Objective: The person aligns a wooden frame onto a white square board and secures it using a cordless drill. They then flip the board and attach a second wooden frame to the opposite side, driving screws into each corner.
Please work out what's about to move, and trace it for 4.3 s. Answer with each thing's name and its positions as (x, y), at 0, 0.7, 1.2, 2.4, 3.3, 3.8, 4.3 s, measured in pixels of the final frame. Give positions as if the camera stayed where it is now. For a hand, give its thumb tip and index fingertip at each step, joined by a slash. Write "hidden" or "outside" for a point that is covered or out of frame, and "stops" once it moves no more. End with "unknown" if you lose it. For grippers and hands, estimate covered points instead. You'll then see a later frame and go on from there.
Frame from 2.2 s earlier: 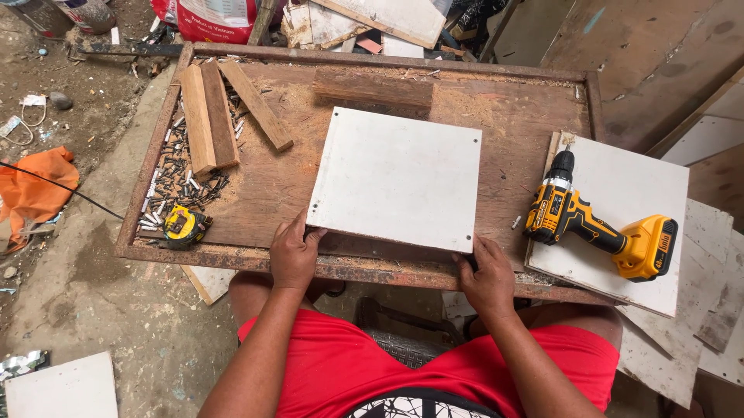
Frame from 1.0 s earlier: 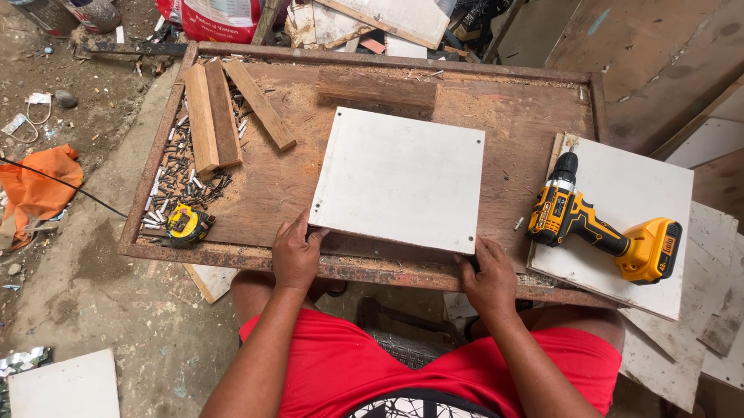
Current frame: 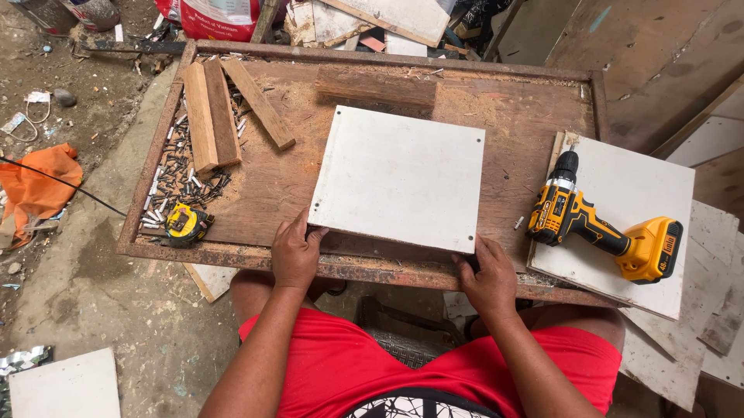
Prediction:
white square board with wooden frame: (399, 178) (398, 178) (399, 178) (411, 170) (436, 135) (431, 163) (426, 208)
light brown wooden strip: hidden hidden hidden (409, 223) (437, 147) (443, 135) (436, 184)
left hand: (328, 227)/(310, 206) (325, 229)/(309, 206) (323, 230)/(310, 207) (323, 212)/(308, 186) (365, 157)/(331, 92) (354, 154)/(326, 80) (341, 202)/(317, 142)
right hand: (453, 255)/(469, 230) (453, 254)/(469, 231) (457, 253)/(471, 230) (500, 227)/(501, 230) (506, 166)/(570, 105) (526, 158)/(555, 114) (522, 204)/(547, 160)

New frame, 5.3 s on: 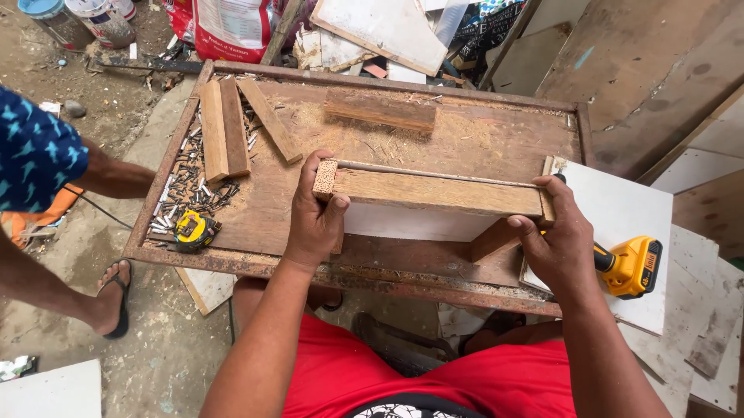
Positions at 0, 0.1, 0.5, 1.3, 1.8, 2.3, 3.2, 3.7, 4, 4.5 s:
light brown wooden strip: (437, 193) (439, 190) (438, 193) (438, 204) (437, 205) (437, 206) (436, 163) (435, 166) (434, 165) (431, 171)
left hand: (345, 201)/(330, 158) (348, 201)/(332, 159) (349, 202)/(331, 160) (355, 217)/(329, 172) (347, 212)/(322, 163) (350, 219)/(322, 168) (356, 145)/(360, 137) (353, 152)/(361, 146) (353, 154)/(361, 147) (350, 158)/(361, 150)
right hand: (506, 216)/(534, 178) (506, 213)/(534, 176) (506, 218)/(548, 169) (518, 227)/(541, 191) (525, 224)/(546, 187) (524, 228)/(546, 192) (507, 179)/(506, 146) (507, 177)/(502, 157) (508, 176)/(503, 157) (510, 188)/(505, 161)

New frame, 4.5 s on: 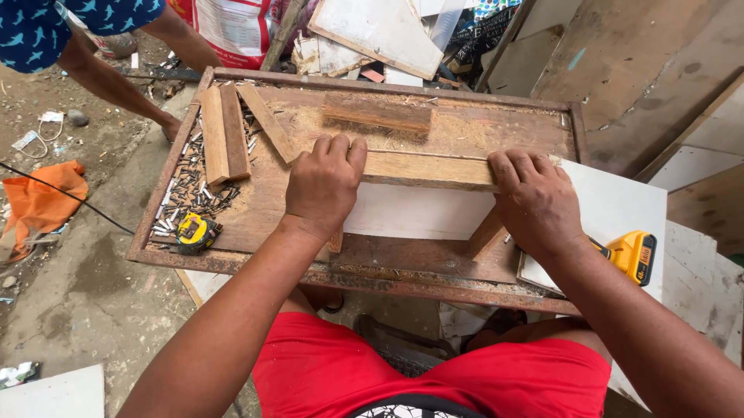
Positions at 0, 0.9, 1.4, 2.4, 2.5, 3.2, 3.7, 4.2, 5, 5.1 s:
white square board with wooden frame: (416, 207) (401, 213) (400, 217) (409, 215) (412, 214) (422, 213) (415, 216) (416, 218) stops
light brown wooden strip: (423, 168) (413, 181) (416, 204) (424, 185) (425, 186) (432, 186) (427, 190) (428, 190) stops
left hand: (345, 157)/(355, 149) (349, 206)/(324, 146) (316, 199)/(322, 146) (360, 199)/(353, 166) (361, 200)/(353, 167) (362, 203)/(341, 158) (361, 210)/(356, 177) (363, 211)/(343, 158) (364, 216)/(338, 174) (362, 215)/(337, 167)
right hand: (501, 185)/(495, 157) (447, 191)/(442, 163) (452, 220)/(440, 184) (462, 208)/(466, 150) (482, 208)/(488, 147) (502, 202)/(506, 159) (490, 205)/(482, 166) (488, 205)/(481, 166) (496, 216)/(519, 145) (501, 217)/(523, 150)

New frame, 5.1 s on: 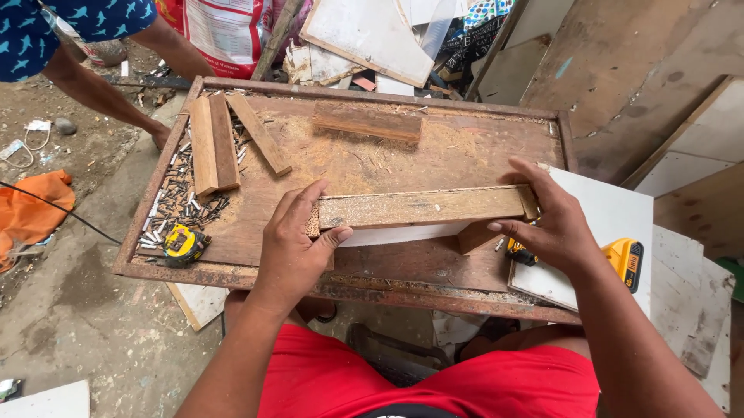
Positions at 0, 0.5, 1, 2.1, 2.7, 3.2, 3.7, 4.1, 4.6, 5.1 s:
white square board with wooden frame: (410, 232) (412, 232) (410, 236) (421, 239) (423, 244) (420, 227) (417, 222) (416, 221) (408, 228) (394, 228)
light brown wooden strip: (421, 207) (420, 210) (421, 213) (424, 242) (428, 269) (424, 201) (418, 191) (420, 192) (412, 198) (423, 201)
left hand: (351, 228)/(325, 179) (351, 232)/(330, 193) (349, 237)/(336, 198) (358, 270)/(297, 211) (359, 298)/(318, 255) (355, 218)/(386, 163) (359, 193)/(364, 188) (362, 194)/(364, 191) (362, 196)/(365, 196) (362, 197)/(364, 199)
right hand: (491, 227)/(512, 161) (491, 228)/(505, 187) (489, 226)/(496, 190) (496, 257)/(528, 196) (500, 284)/(527, 241) (492, 215)/(484, 176) (471, 215)/(472, 180) (465, 223)/(475, 184) (444, 246)/(430, 158) (407, 195)/(403, 195)

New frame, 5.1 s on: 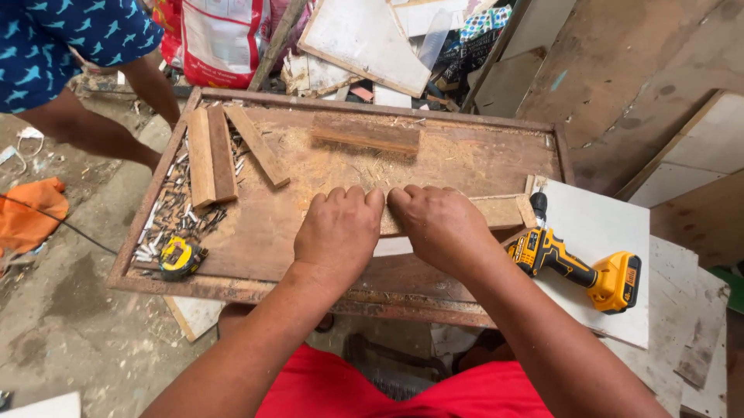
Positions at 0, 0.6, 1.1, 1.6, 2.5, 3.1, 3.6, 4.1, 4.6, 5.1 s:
white square board with wooden frame: (395, 244) (418, 249) (413, 266) (421, 316) (388, 205) (389, 215) stops
light brown wooden strip: (424, 217) (420, 230) (420, 266) (446, 383) (386, 271) (387, 274) (390, 274) (383, 270) hidden hidden
left hand: (364, 214)/(366, 216) (360, 254)/(371, 224) (243, 288)/(298, 292) (338, 374)/(346, 371) (327, 246)/(320, 233) (319, 242)/(306, 249) (319, 243)/(310, 250) (322, 246)/(309, 247) (238, 182)/(238, 176) (239, 157)/(238, 155)
right hand: (408, 211)/(405, 210) (481, 259)/(450, 191) (509, 278)/(488, 241) (527, 350)/(527, 312) (453, 262)/(450, 248) (452, 260)/(451, 250) (449, 256)/(463, 248) (442, 263)/(462, 241) (448, 305)/(455, 282) (437, 347)/(433, 319)

